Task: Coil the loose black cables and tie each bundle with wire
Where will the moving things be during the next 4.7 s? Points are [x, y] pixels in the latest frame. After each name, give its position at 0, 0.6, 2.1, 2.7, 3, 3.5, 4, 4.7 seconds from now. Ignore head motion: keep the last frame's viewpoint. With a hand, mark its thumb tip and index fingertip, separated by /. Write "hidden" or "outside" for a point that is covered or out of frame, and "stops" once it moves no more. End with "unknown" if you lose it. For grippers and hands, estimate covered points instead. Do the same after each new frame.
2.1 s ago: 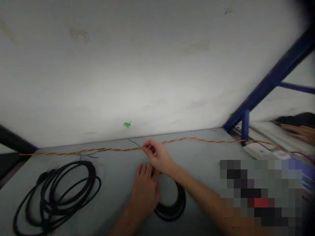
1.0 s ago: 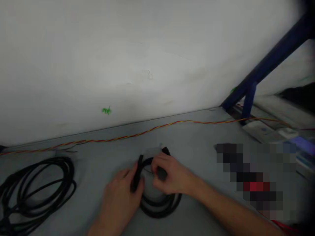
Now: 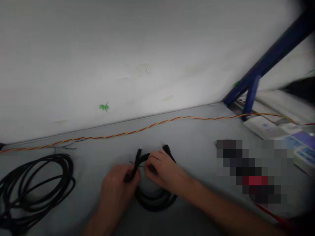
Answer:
left hand: [136, 171]/[136, 173] [135, 170]/[135, 175] [132, 163]/[131, 166] [137, 165]/[136, 167] [139, 169]/[139, 169] [146, 188]/[143, 171] [154, 208]/[159, 193] [153, 200]/[164, 199]
right hand: [147, 169]/[147, 171] [137, 163]/[136, 160] [145, 166]/[135, 163] [142, 164]/[137, 164] [146, 164]/[136, 166] [147, 166]/[136, 165] [147, 167]/[135, 165] [176, 151]/[175, 153]

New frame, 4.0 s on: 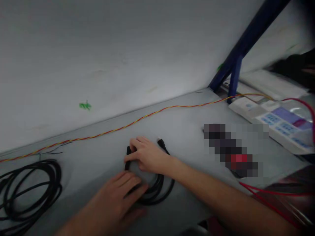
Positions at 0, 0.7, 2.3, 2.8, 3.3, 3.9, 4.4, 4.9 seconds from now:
small coiled black cable: [150, 175] [148, 169] [144, 170] [143, 170] stops
thin black twist tie: hidden hidden hidden hidden hidden [63, 145] [111, 157] [134, 146]
left hand: [143, 200]/[147, 186] [143, 192]/[153, 190] [48, 161]/[53, 153] [52, 151]/[52, 152] [58, 147]/[62, 144] [63, 147]/[66, 146] [109, 158]/[114, 157] [128, 150]/[133, 148]
right hand: [137, 161]/[125, 162] [164, 143]/[163, 144] [141, 151]/[140, 152] [139, 151]/[139, 152] [138, 152]/[138, 152] [138, 151]/[137, 151] [141, 153]/[136, 148] [140, 151]/[138, 148]

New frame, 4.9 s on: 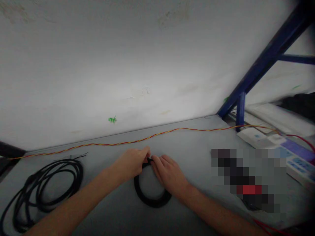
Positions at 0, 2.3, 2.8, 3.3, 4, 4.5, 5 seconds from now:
small coiled black cable: [153, 184] [153, 184] [156, 185] [157, 185] [157, 184] [158, 184] [160, 183]
left hand: [143, 160]/[147, 159] [67, 160]/[63, 156] [146, 168]/[149, 165] [147, 169]/[150, 165] [147, 168]/[149, 164] [147, 168]/[150, 167] [148, 168]/[150, 167]
right hand: [153, 164]/[151, 161] [151, 165]/[153, 168] [149, 165]/[150, 166] [155, 166]/[150, 165] [152, 168]/[150, 163] [153, 168]/[147, 163] [150, 162]/[145, 156]

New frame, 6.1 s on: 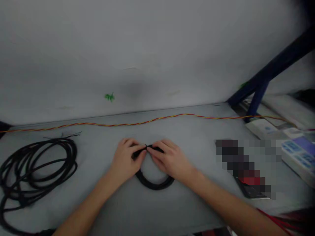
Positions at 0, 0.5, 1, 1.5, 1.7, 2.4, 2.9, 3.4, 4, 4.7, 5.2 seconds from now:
small coiled black cable: [155, 168] [154, 168] [154, 168] [154, 167] [153, 167] [153, 167] [154, 167] [152, 168] [159, 147] [164, 142] [166, 142]
left hand: [144, 149]/[146, 148] [141, 148]/[143, 153] [143, 146]/[145, 148] [146, 146]/[144, 146] [144, 147]/[142, 146] [147, 144]/[145, 133] [145, 152]/[145, 141] [144, 149]/[146, 148] [159, 129]/[165, 126] unknown
right hand: [152, 155]/[147, 150] [152, 154]/[147, 150] [151, 155]/[146, 152] [150, 155]/[146, 152] [150, 155]/[147, 152] [150, 154]/[147, 150] [149, 155]/[146, 151] [154, 150]/[149, 147] [151, 168]/[147, 164] [154, 155]/[146, 152] [157, 147]/[152, 144]

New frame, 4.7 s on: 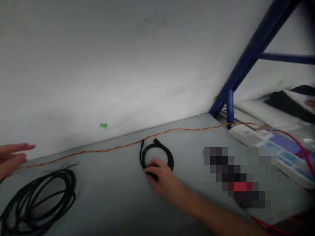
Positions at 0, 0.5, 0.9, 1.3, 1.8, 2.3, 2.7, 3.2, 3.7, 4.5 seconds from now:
right hand: [148, 175]/[141, 173] [150, 167]/[146, 164] [153, 155]/[147, 153] [150, 154]/[147, 153] [149, 152]/[148, 152] [149, 151]/[147, 149] [149, 152]/[149, 145] stops

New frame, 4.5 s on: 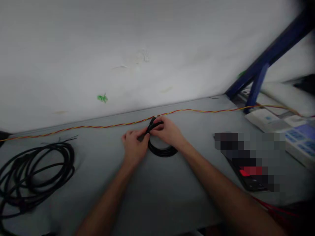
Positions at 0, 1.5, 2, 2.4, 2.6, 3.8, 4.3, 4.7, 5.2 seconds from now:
small coiled black cable: [163, 138] [163, 139] [164, 138] [162, 138] [163, 138] [170, 138] [179, 138] [181, 137] [178, 136]
left hand: [147, 134]/[148, 128] [148, 134]/[149, 129] [148, 135]/[148, 127] [148, 134]/[149, 127] [148, 134]/[151, 130] [162, 150]/[159, 132] [171, 154]/[172, 141] [172, 126]/[172, 121] [175, 120]/[177, 121]
right hand: [152, 132]/[154, 124] [152, 133]/[151, 125] [153, 133]/[153, 125] [154, 131]/[153, 125] [154, 130]/[152, 127] [177, 128]/[175, 127] [179, 122]/[174, 120] [178, 121]/[177, 115] [179, 120]/[178, 114]

